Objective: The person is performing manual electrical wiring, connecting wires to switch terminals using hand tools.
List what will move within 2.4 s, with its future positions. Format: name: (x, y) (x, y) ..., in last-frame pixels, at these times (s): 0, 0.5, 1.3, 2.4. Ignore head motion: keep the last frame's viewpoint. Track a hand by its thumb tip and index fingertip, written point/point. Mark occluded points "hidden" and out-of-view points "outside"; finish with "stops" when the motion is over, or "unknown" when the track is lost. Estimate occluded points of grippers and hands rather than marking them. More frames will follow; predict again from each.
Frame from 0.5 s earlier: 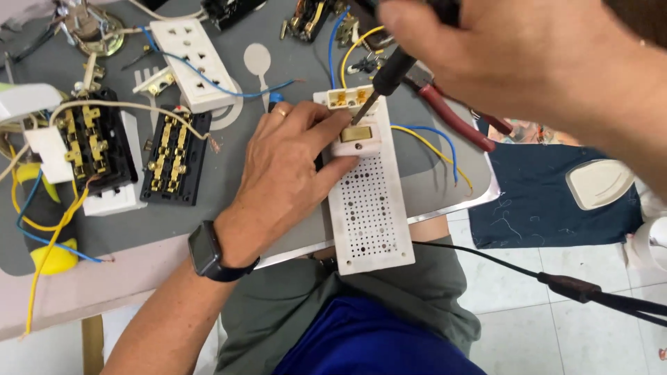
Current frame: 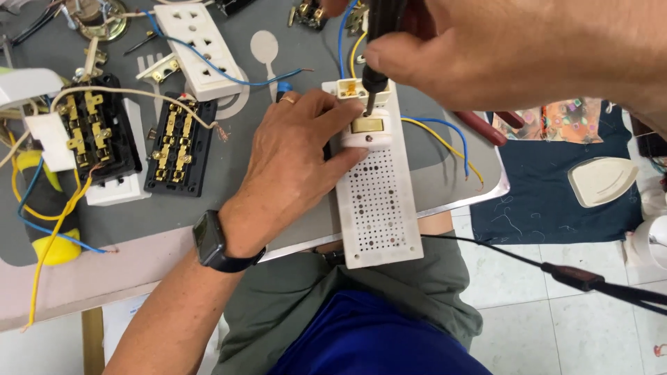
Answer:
black-handled screwdriver: (376, 65) (413, 61) (445, 143) (426, 145)
left hand: (362, 151)/(359, 107) (362, 152)/(360, 107) (335, 94)/(338, 101) (120, 33)/(140, 42)
right hand: (379, 41)/(356, 36) (422, 19)/(482, 35) (451, 163)/(462, 146) (553, 149)/(526, 136)

